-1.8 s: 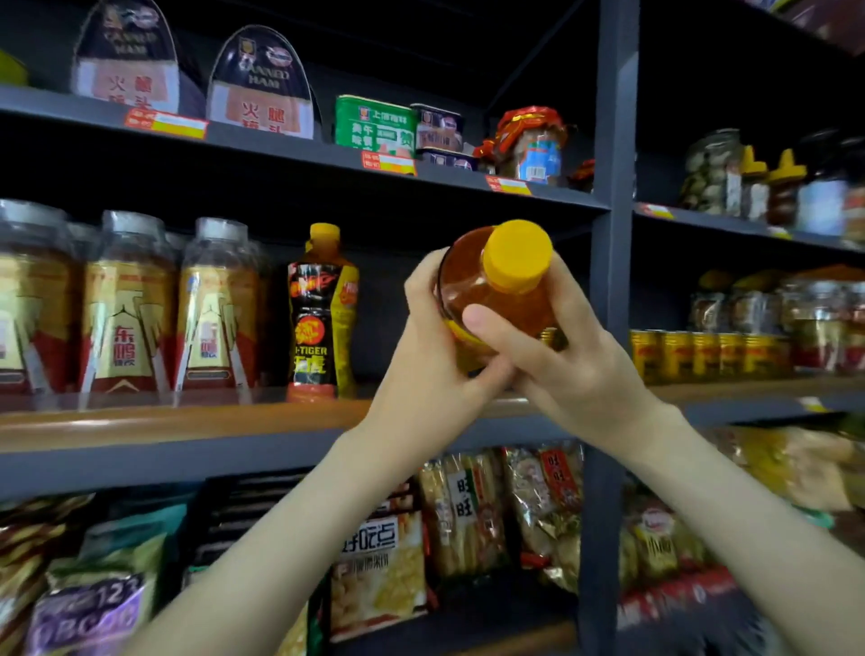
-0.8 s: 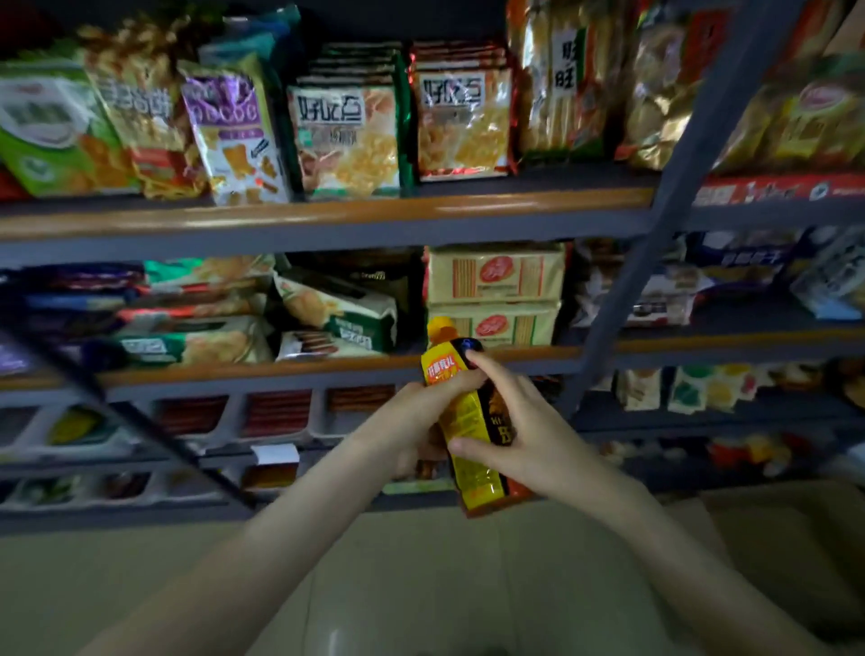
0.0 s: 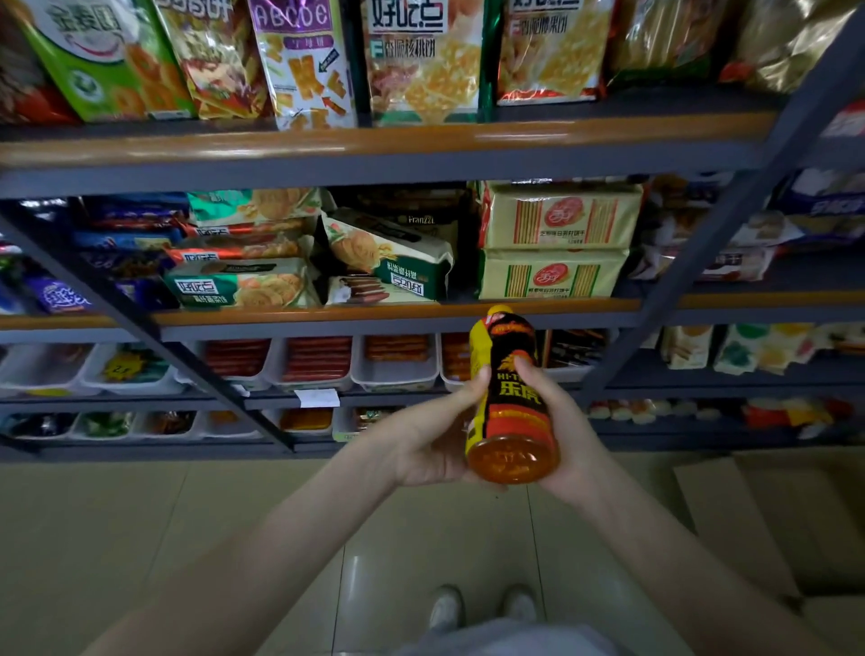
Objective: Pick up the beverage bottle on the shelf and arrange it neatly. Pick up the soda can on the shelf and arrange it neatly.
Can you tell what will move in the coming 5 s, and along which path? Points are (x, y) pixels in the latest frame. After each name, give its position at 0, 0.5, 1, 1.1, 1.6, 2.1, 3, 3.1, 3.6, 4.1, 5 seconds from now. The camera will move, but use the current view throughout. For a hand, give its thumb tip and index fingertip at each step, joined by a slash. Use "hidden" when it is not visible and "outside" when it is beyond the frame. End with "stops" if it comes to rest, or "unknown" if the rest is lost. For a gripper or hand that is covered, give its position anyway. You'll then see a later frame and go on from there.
yellow-capped Hi-Tiger drink bottle: (508, 399) (504, 398) (656, 226) (767, 121) outside outside outside outside stops
left hand: (514, 371)/(520, 411) (536, 391)/(523, 400) (591, 235)/(592, 202) (579, 123)/(584, 79) outside unknown
right hand: (510, 367)/(484, 369) (519, 375)/(498, 373) (661, 253)/(643, 216) (743, 136)/(743, 90) unknown

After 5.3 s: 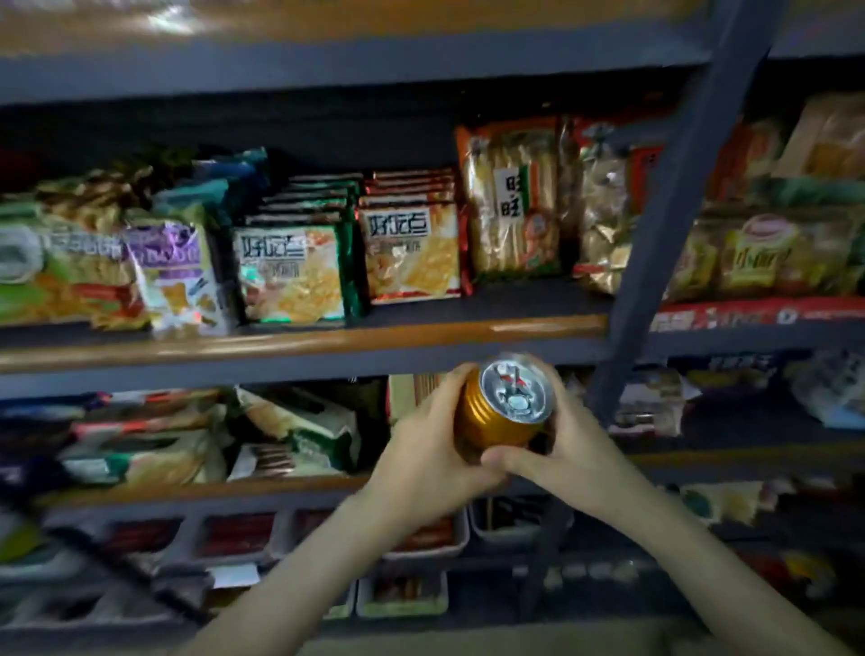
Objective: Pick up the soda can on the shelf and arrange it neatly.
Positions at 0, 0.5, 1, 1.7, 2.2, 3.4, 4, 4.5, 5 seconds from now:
gold Red Bull can: (504, 403) (423, 502) (496, 406) (506, 389) (456, 43) outside (467, 1) outside outside
left hand: (517, 463)/(486, 364) (407, 443)/(443, 475) (441, 449)/(450, 380) (519, 362)/(507, 356) outside/(431, 18) outside outside outside outside
right hand: (483, 458)/(496, 362) (403, 566)/(393, 450) (515, 360)/(485, 364) (505, 428)/(515, 300) (429, 82)/outside (456, 19)/outside (473, 15)/outside outside outside

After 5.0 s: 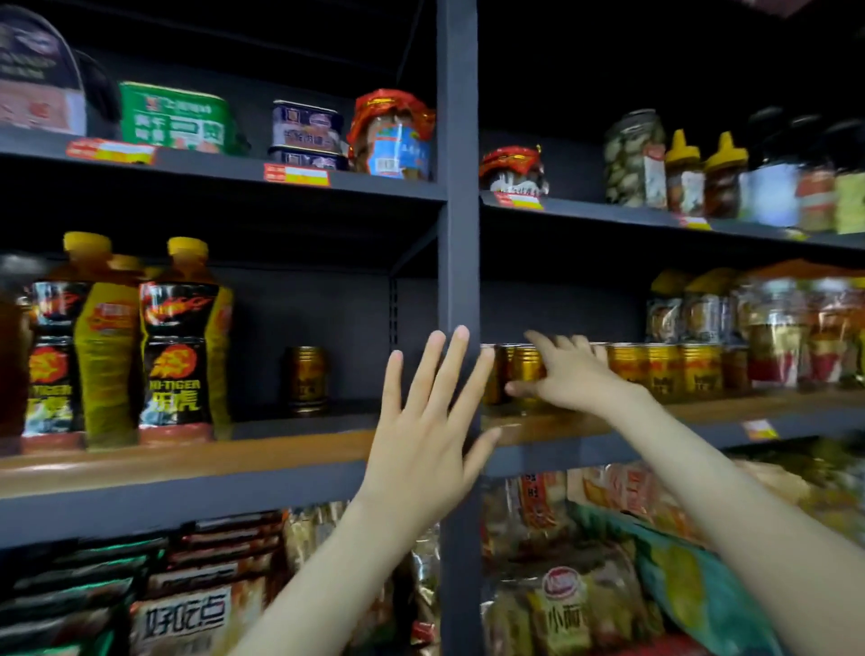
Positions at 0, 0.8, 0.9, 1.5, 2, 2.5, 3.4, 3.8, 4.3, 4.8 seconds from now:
gold Red Bull can: (530, 372) (587, 299) (619, 312) outside outside outside outside (255, 347) (316, 385) (318, 382)
left hand: (492, 421)/(478, 347) (521, 437)/(480, 355) (538, 479)/(484, 383) outside outside outside outside (152, 382)/(173, 329) (214, 399)/(224, 324) (214, 395)/(223, 324)
right hand: (503, 380)/(526, 326) (575, 327)/(592, 284) (605, 344)/(633, 290) outside outside outside outside/(302, 620) (222, 365)/(272, 280) (294, 410)/(329, 335) (312, 410)/(311, 336)

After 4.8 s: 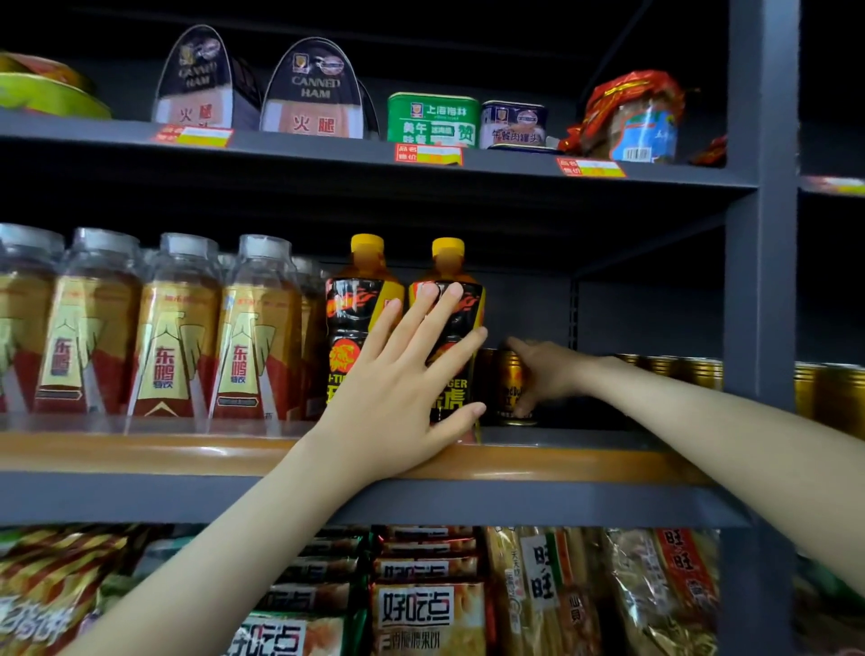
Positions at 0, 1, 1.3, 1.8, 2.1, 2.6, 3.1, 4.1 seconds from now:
gold Red Bull can: (515, 385) (503, 389) (495, 385) (504, 379) stops
left hand: (478, 394)/(478, 323) (476, 392)/(475, 326) (467, 391)/(467, 330) (741, 432)/(712, 357) (803, 438)/(765, 363) (804, 451)/(758, 399) outside outside
right hand: (512, 414)/(502, 337) (522, 398)/(475, 349) (515, 390)/(469, 334) outside/(850, 301) (845, 404)/outside (844, 403)/outside outside outside

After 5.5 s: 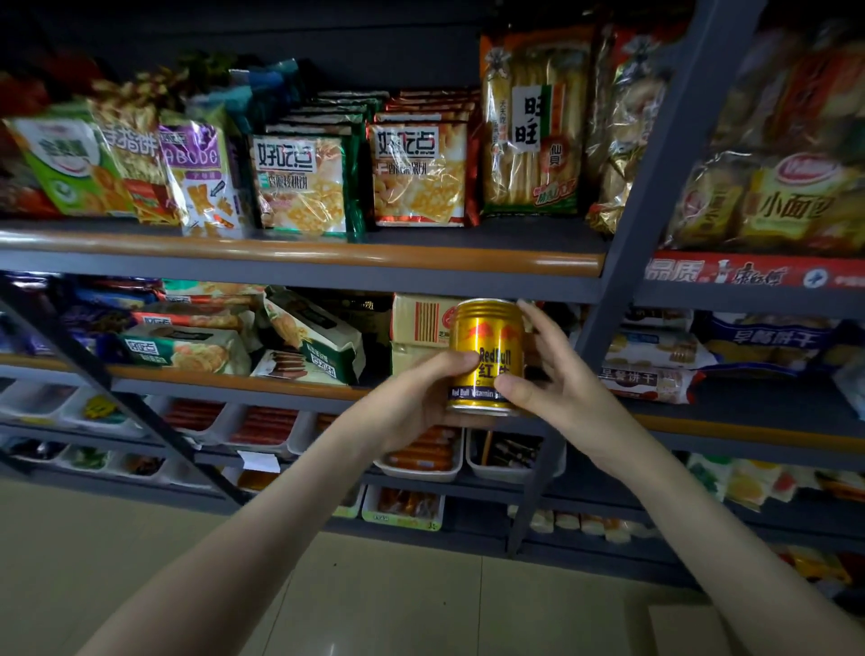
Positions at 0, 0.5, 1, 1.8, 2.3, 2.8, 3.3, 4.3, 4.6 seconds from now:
gold Red Bull can: (487, 356) (479, 45) outside outside outside stops
gold Red Bull can: outside outside outside outside outside outside outside (558, 344) (413, 406)
left hand: (497, 368)/(500, 357) (489, 15)/outside outside outside outside outside outside (564, 396)/(543, 303) (435, 438)/(428, 407)
right hand: (491, 381)/(513, 292) (452, 104)/outside outside outside outside outside outside (514, 392)/(553, 306) (405, 425)/(411, 362)

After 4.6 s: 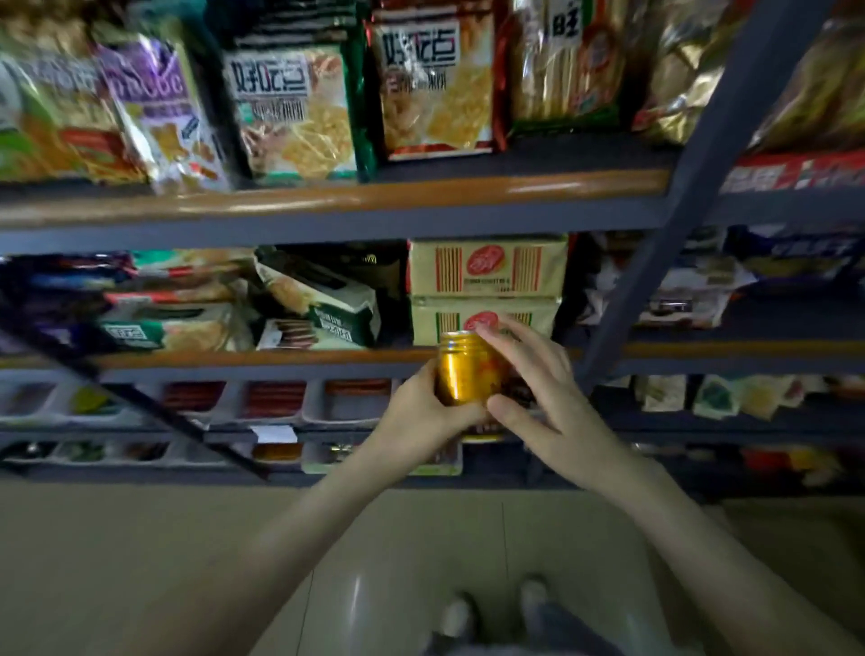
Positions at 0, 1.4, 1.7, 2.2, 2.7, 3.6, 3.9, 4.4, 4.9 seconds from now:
gold Red Bull can: (472, 372) (477, 331) (501, 286) hidden outside outside stops
left hand: (507, 404)/(482, 370) (501, 299)/(483, 314) (530, 242)/(504, 286) outside outside outside unknown
right hand: (479, 396)/(474, 324) (503, 351)/(504, 306) (479, 309)/(504, 195) unknown

